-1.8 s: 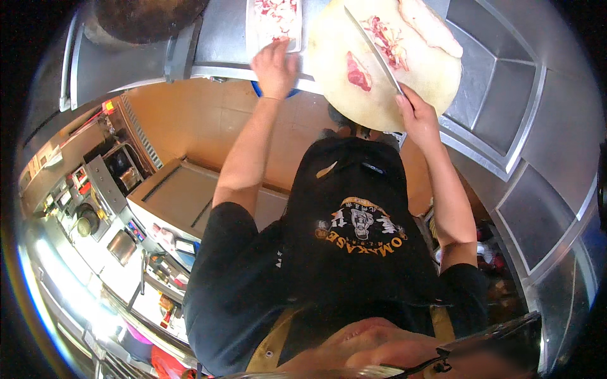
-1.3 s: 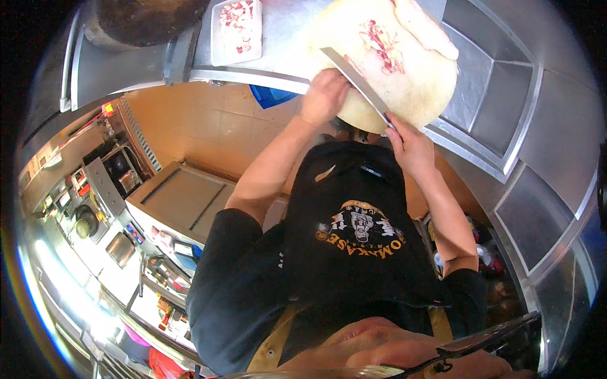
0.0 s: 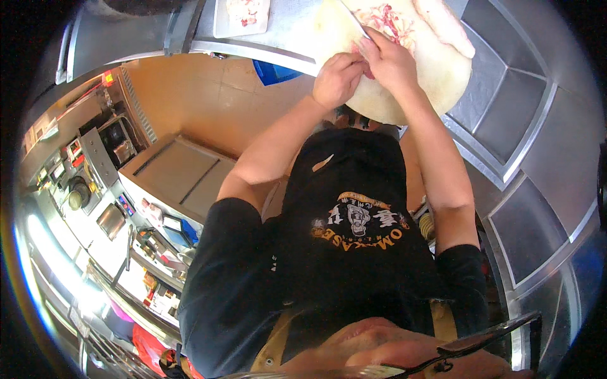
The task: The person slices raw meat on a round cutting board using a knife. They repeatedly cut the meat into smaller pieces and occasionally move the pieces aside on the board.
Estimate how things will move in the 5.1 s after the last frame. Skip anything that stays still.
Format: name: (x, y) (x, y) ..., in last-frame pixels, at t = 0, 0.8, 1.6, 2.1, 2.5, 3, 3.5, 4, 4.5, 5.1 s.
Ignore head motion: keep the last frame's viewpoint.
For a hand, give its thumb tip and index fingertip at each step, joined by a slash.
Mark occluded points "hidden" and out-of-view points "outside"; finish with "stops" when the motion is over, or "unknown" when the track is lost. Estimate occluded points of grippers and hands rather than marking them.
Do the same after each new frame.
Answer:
steel cleaver: (355, 19) (369, 51) (362, 66) (331, 40) (389, 41) (361, 73) (380, 85) (356, 67) (351, 35) (365, 66)
pile of thin meat slices: (389, 24) (389, 24) (389, 24) (389, 24) (399, 33) (392, 34) stops
right hand: (366, 51)/(367, 41) (389, 78)/(387, 65) (406, 109)/(403, 93) (361, 63)/(358, 51) (417, 89)/(412, 80) (403, 112)/(400, 94) (422, 121)/(417, 104) (404, 95)/(397, 80) (386, 66)/(380, 60) (409, 98)/(403, 87)

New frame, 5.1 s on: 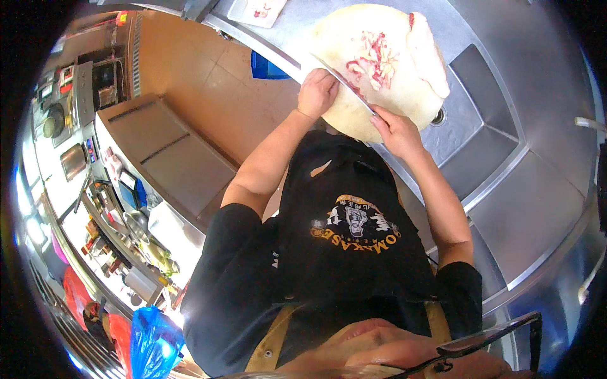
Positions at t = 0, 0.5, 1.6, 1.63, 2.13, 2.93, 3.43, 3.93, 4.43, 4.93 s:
steel cleaver: (342, 81) (376, 64) (316, 73) (307, 67) (378, 106) (413, 114) (387, 127) (432, 154) (400, 110) (418, 124)
pile of thin meat slices: (376, 62) (361, 69) (330, 20) (322, 11) outside stops
long strip of pork belly: (428, 56) (428, 56) (428, 56) (428, 56) (428, 56) (428, 56) (421, 74) (405, 82) (358, 77) (357, 65)
left hand: (337, 84)/(337, 80) (343, 73)/(346, 66) (342, 32)/(337, 13) (330, 19)/(324, 0) (366, 38)/(367, 34) outside (414, 53)/(430, 53) (397, 70)/(398, 76) (326, 76)/(325, 79) (360, 65)/(358, 62)
right hand: (372, 119)/(371, 109) (389, 109)/(381, 104) (327, 104)/(322, 100) (321, 98)/(317, 92) (368, 152)/(361, 150) (384, 150)/(384, 146) (361, 165)/(359, 159) (400, 181)/(395, 175) (372, 151)/(381, 143) (386, 155)/(394, 149)

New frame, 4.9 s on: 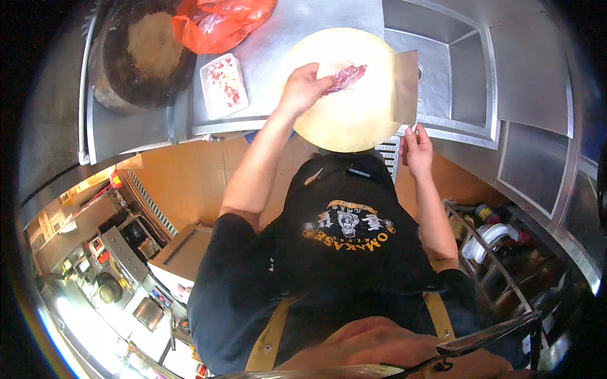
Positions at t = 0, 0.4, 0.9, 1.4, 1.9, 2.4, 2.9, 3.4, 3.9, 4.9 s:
steel cleaver: (406, 88) (408, 91) (382, 87) (380, 87) (368, 90) (343, 64) (337, 49) (368, 87) (360, 63) (368, 85)
long strip of pork belly: (332, 81) (330, 87) (343, 94) (336, 98) (357, 94) (359, 91) (362, 86) (360, 90) (361, 85) (360, 91)
loose fatty pork slices: hidden hidden hidden hidden hidden hidden hidden (363, 65) (368, 53) (368, 25)
left hand: (333, 80)/(330, 80) (355, 52)/(353, 39) (317, 118)/(309, 116) (303, 122)/(302, 116) (353, 88)/(357, 74) (351, 88)/(355, 76) (354, 87)/(358, 77) (355, 90)/(356, 83) stops
right hand: (405, 130)/(408, 121) (408, 135)/(413, 126) (390, 133)/(392, 121) (389, 134)/(392, 119) (397, 134)/(395, 119) (378, 102)/(373, 91) (365, 75)/(360, 65) (404, 122)/(400, 109) (381, 84)/(377, 75) (406, 118)/(401, 107)

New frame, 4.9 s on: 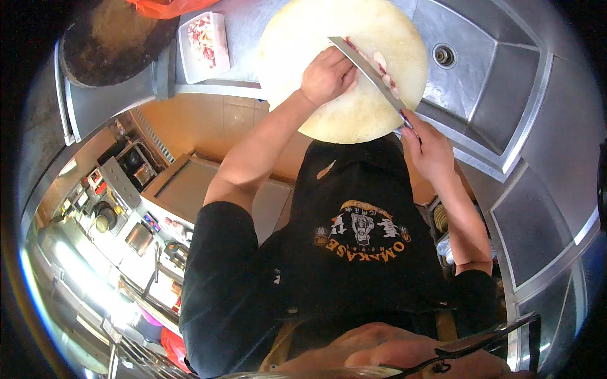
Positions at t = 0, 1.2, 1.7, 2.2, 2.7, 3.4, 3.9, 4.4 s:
steel cleaver: (367, 70) (324, 12) (358, 63) (348, 43) (320, 27) (332, 47) (353, 64) (343, 58)
long strip of pork belly: (349, 82) (348, 75) (346, 77) (346, 70) (344, 77) stops
left hand: (352, 70)/(356, 61) (346, 64)/(350, 52) (343, 65)/(345, 57) (342, 65)/(344, 53) (344, 67)/(346, 58) (341, 69)/(342, 60) stops
right hand: (402, 127)/(403, 109) (346, 35)/(344, 25) (398, 115)/(397, 97) (379, 79)/(377, 63) (348, 56)/(347, 44) (371, 87)/(368, 70) (398, 115)/(396, 97) (387, 109)/(385, 93)

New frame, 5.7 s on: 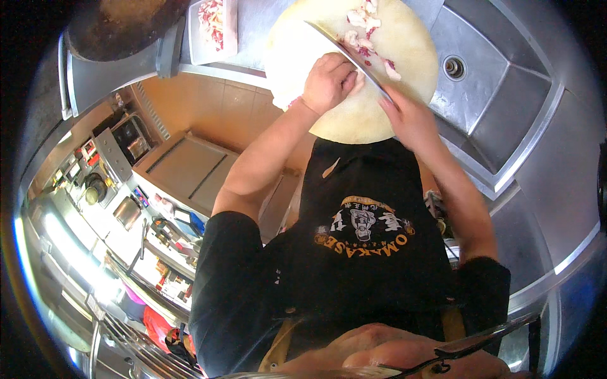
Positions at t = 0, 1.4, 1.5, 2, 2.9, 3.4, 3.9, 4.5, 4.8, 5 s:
steel cleaver: (344, 52) (359, 57) (362, 74) (343, 61) (347, 64) (319, 31) (362, 85) (319, 27) (349, 60) (360, 86)
long strip of pork belly: (356, 84) (354, 81) (352, 86) (352, 87) (353, 87) (301, 99) (352, 90) (299, 101) (353, 85) (348, 92)
right hand: (377, 95)/(376, 78) (384, 92)/(382, 74) (402, 129)/(401, 109) (384, 119)/(384, 100) (385, 119)/(385, 99) (351, 62)/(348, 47) (398, 138)/(398, 118) (346, 59)/(347, 46) (388, 114)/(388, 95) (395, 141)/(396, 121)

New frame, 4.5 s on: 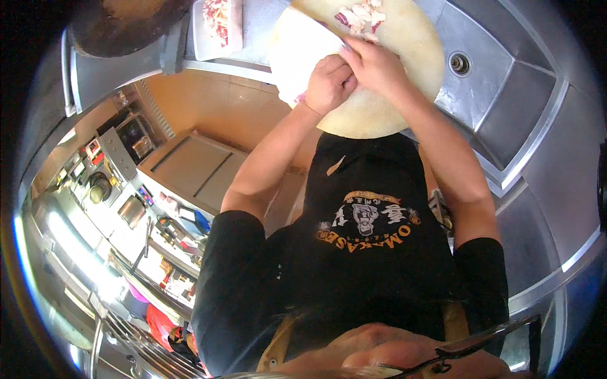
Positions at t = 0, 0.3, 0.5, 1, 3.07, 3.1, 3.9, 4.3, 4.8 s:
steel cleaver: (319, 24) (351, 55) (363, 81) (349, 64) (366, 88) (362, 86) (326, 16) (357, 82) (355, 79)
long strip of pork belly: (302, 98) (356, 80) (351, 87) (354, 83) (293, 97) (293, 98) (354, 79) (294, 100) (349, 84)
loose fatty pork slices: (362, 19) (364, 36) (364, 36) (364, 36) (364, 36) (364, 36) (359, 17) (365, 39) (365, 39)
right hand: (348, 54)/(348, 42) (392, 108)/(391, 89) (400, 135)/(400, 115) (382, 109)/(382, 91) (399, 146)/(401, 126) (397, 143)/(399, 125) (345, 45)/(345, 32) (394, 139)/(395, 118) (385, 127)/(387, 107)

